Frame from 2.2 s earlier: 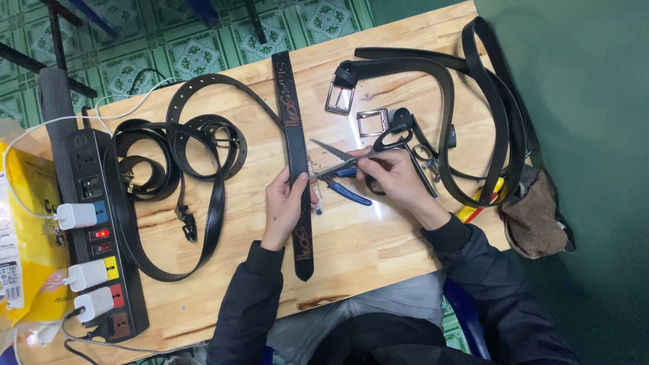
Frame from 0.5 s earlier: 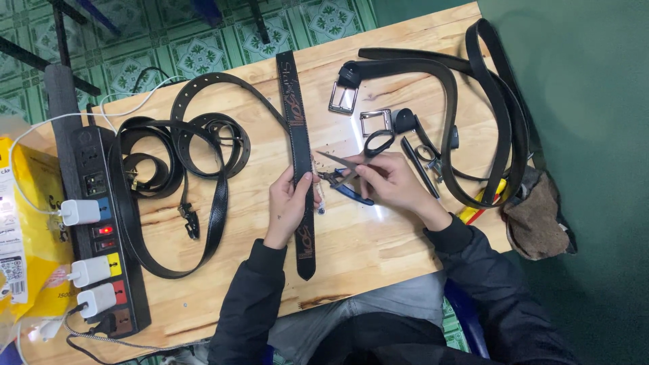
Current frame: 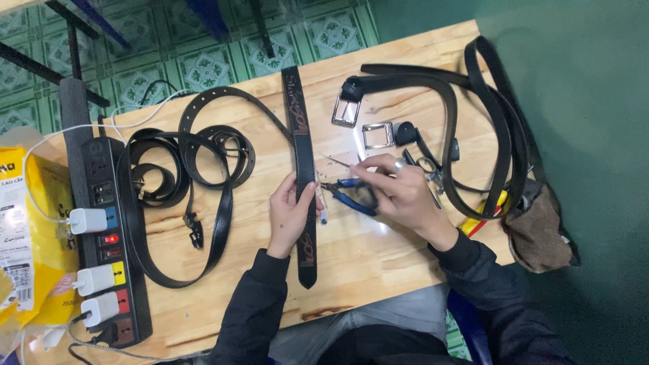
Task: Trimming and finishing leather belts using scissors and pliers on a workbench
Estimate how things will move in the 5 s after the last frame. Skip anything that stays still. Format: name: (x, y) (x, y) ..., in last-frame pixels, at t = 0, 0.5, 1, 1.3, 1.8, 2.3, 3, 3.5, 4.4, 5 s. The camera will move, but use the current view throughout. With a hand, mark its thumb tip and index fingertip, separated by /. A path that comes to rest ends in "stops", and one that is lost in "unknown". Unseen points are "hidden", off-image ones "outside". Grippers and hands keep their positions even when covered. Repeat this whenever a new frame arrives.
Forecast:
black leather belt with red lettering: (305, 172) (306, 171) (308, 170) (310, 173) (310, 189) (325, 198) (326, 195) (323, 192) (317, 191) (318, 188)
black-handled scissors: (359, 172) (346, 176) (350, 176) (343, 185) (346, 191) (345, 209) (352, 205) (354, 195) (353, 202) (344, 190)
left hand: (313, 183)/(314, 172) (312, 182)/(308, 164) (309, 185)/(304, 163) (308, 188)/(307, 166) (307, 205)/(306, 177) (328, 218)/(325, 186) (324, 213)/(322, 182) (321, 210)/(317, 177) (316, 209)/(311, 177) (314, 208)/(311, 176)
right hand: (366, 176)/(351, 170) (346, 177)/(341, 178) (349, 179)/(345, 180) (345, 190)/(344, 190) (344, 195)/(340, 197) (352, 205)/(355, 202) (342, 199)/(340, 197) (359, 206)/(365, 168) (368, 214)/(374, 206) (374, 201)/(373, 166)

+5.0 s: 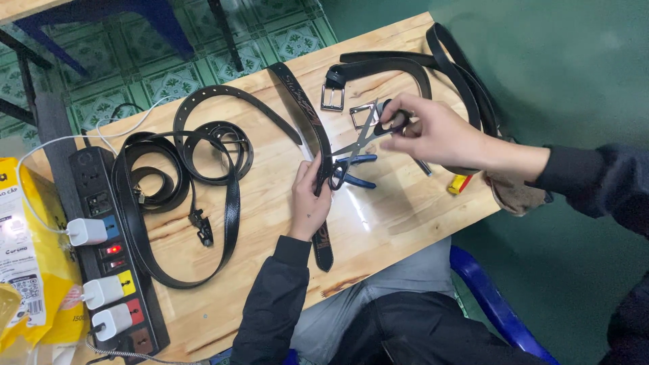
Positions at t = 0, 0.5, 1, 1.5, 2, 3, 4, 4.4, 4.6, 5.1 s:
black-handled scissors: (359, 145) (363, 146) (364, 151) (359, 158) (359, 157) (362, 146) (352, 158) (348, 149) stops
right hand: (388, 149)/(382, 118) (396, 141)/(404, 136) (398, 139)/(387, 138) (391, 161)/(383, 154) (384, 144)/(377, 156) (387, 142)/(383, 127) (378, 159)/(388, 157) (377, 145)/(361, 133) (382, 144)/(373, 140) (380, 147)/(365, 130)

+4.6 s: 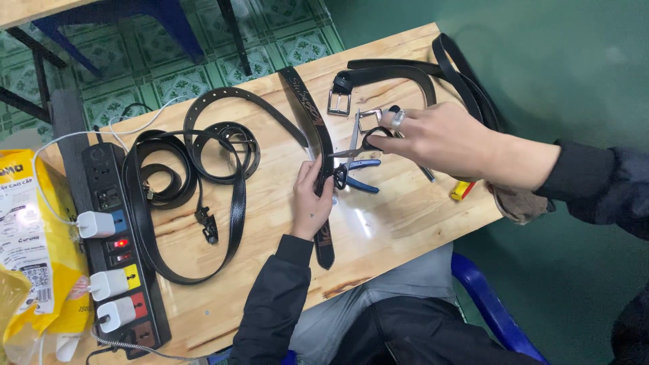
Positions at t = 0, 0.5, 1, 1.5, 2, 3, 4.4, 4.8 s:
black-handled scissors: (354, 152) (356, 150) (354, 155) (354, 151) (362, 159) (355, 153) (358, 151) (397, 141)
right hand: (389, 145)/(380, 141) (388, 148)/(373, 131) (381, 173)/(379, 154) (390, 163)/(374, 133) (388, 152)/(385, 138) (393, 149)/(389, 147) (389, 140)/(371, 139) (440, 131)/(415, 133)

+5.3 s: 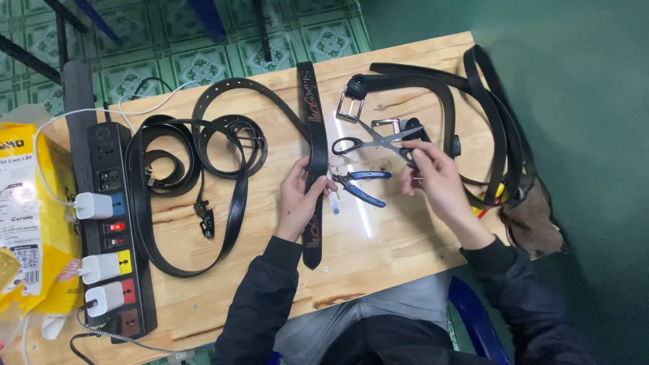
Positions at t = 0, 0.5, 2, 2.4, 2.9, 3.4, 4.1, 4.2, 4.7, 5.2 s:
black leather belt with red lettering: (318, 161) (323, 158) (325, 147) (323, 148) (328, 150) (334, 151) stops
blue-handled cutting pliers: (356, 184) (356, 184) (353, 181) (363, 180) (361, 167) stops
left hand: (324, 178)/(316, 154) (329, 178)/(321, 157) (323, 158)/(327, 153) (323, 156)/(325, 150) (328, 158)/(329, 150) (333, 160)/(334, 153) (338, 159)/(343, 154) (340, 159)/(344, 153) (335, 162)/(342, 159) (334, 162)/(339, 158)
right hand: (417, 152)/(403, 144) (392, 171)/(413, 133) (368, 196)/(382, 177) (371, 187)/(376, 167) (360, 163)/(359, 137) (356, 163)/(357, 142) (361, 158)/(363, 143) (363, 157)/(363, 142) (359, 162)/(359, 149) (358, 159)/(361, 147)

